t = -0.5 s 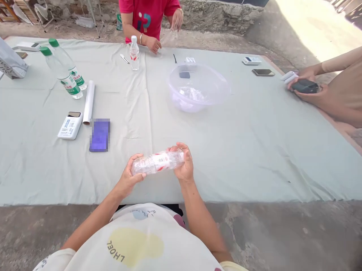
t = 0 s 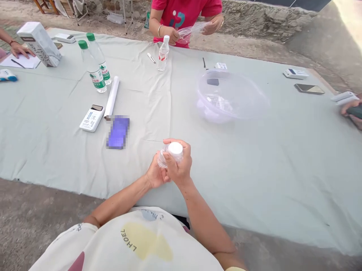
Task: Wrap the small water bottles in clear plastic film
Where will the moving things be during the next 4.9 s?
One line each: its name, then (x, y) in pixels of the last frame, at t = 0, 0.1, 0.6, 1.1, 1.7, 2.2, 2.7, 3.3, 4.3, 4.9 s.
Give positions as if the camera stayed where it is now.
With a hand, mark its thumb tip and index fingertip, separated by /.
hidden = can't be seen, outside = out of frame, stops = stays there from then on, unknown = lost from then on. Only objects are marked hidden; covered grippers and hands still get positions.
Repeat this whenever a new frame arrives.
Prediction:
small water bottle with red and white label: (170, 155) (170, 150) (161, 80) (165, 74) (180, 78) (180, 78) (180, 78) (180, 78) hidden hidden
sheet of clear plastic film: hidden hidden hidden hidden (215, 101) (251, 93) (184, 162) (179, 168) (163, 161) (186, 178)
right hand: (165, 151)/(171, 143) (170, 141)/(174, 135) (175, 71)/(179, 72) (163, 69)/(170, 68) (222, 100)/(224, 98) (232, 113)/(227, 109) (175, 184)/(171, 183) (187, 160)/(183, 161) (180, 161)/(185, 147) (176, 170)/(171, 164)

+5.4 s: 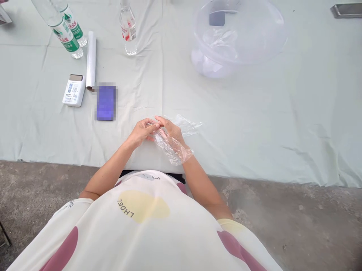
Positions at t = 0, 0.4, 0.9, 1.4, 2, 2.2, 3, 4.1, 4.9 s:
small water bottle with red and white label: (128, 30) (128, 30) (128, 30) (128, 30) (128, 30) (128, 30) (128, 30) (128, 30) (141, 86)
sheet of clear plastic film: (174, 139) (164, 126) (173, 131) (170, 133) (167, 137) (164, 134) (162, 133) (160, 130) (160, 130)
left hand: (162, 124)/(158, 126) (149, 114)/(149, 118) (142, 109)/(144, 111) (144, 114)/(144, 114) (146, 112)/(143, 111) (141, 107)/(137, 107) (146, 125)/(151, 127) (148, 151)/(156, 123) (147, 150)/(155, 119)
right hand: (157, 130)/(153, 120) (162, 138)/(157, 132) (182, 173)/(175, 169) (173, 130)/(174, 135) (138, 161)/(138, 163) (139, 160)/(132, 157) (138, 161)/(129, 158) (146, 70)/(152, 57) unknown

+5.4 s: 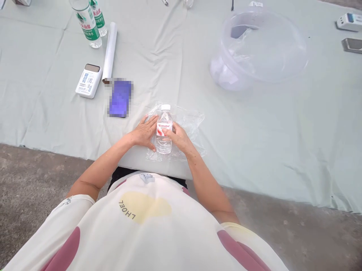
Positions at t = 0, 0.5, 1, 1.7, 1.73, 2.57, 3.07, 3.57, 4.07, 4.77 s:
small water bottle with red and white label: (165, 129) (161, 129) (157, 127) (156, 127) (156, 126) (164, 131) (180, 138) (195, 154) (208, 155) (203, 150)
sheet of clear plastic film: (176, 133) (176, 133) (176, 133) (178, 137) (177, 137) (181, 141) (191, 138) (198, 152) (210, 153) (203, 150)
left hand: (156, 151)/(164, 119) (145, 147)/(150, 117) (146, 139)/(142, 138) (157, 143)/(151, 135) (156, 143)/(151, 134) (161, 150)/(161, 142) (184, 178)/(190, 165) (210, 213)/(211, 210) (195, 180)/(193, 160) (188, 155)/(188, 143)
right hand: (162, 128)/(161, 125) (154, 127)/(163, 128) (152, 125)/(160, 127) (202, 118)/(201, 107) (195, 116)/(193, 104) (182, 125)/(176, 116) (223, 126)/(213, 119) (198, 145)/(199, 140) (216, 156)/(218, 150) (241, 147)/(225, 141)

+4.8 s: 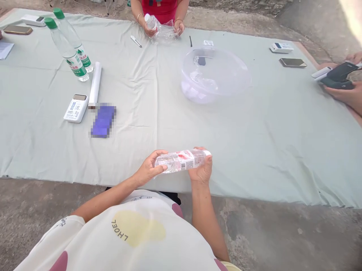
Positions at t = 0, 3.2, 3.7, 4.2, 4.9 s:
small water bottle with red and white label: (152, 23) (152, 23) (152, 23) (137, 52) (146, 100)
small water bottle with red and white label: (182, 160) (168, 72) stops
sheet of clear plastic film: (182, 160) (168, 72) stops
left hand: (167, 166)/(168, 155) (166, 147)/(171, 147) (151, 90)/(146, 88) (142, 69)/(134, 60) (150, 113)/(143, 104)

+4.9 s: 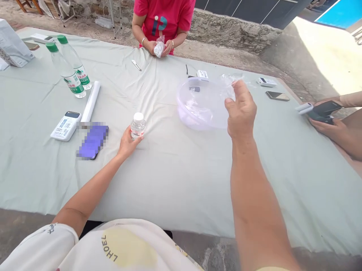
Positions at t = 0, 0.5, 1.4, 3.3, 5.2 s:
sheet of clear plastic film: (227, 87) (147, 170) (153, 178) (145, 166) (169, 163)
left hand: (142, 137)/(136, 128) (143, 173)/(141, 166) (144, 173)/(140, 162) (144, 171)/(150, 167) (153, 159)/(153, 163)
right hand: (222, 100)/(227, 85) (137, 206)/(129, 203) (159, 178)/(158, 180) (142, 173)/(141, 158) (160, 175)/(161, 157)

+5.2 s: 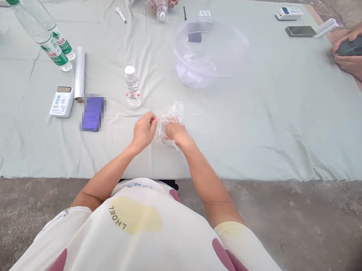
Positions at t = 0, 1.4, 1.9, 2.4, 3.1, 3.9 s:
sheet of clear plastic film: (170, 123) (161, 132) (149, 138) (157, 133) (149, 133) (154, 135)
left hand: (154, 120)/(154, 124) (159, 148)/(155, 137) (136, 155)/(131, 129) (134, 153)/(132, 122) (133, 153)/(133, 121) (131, 161)/(144, 139)

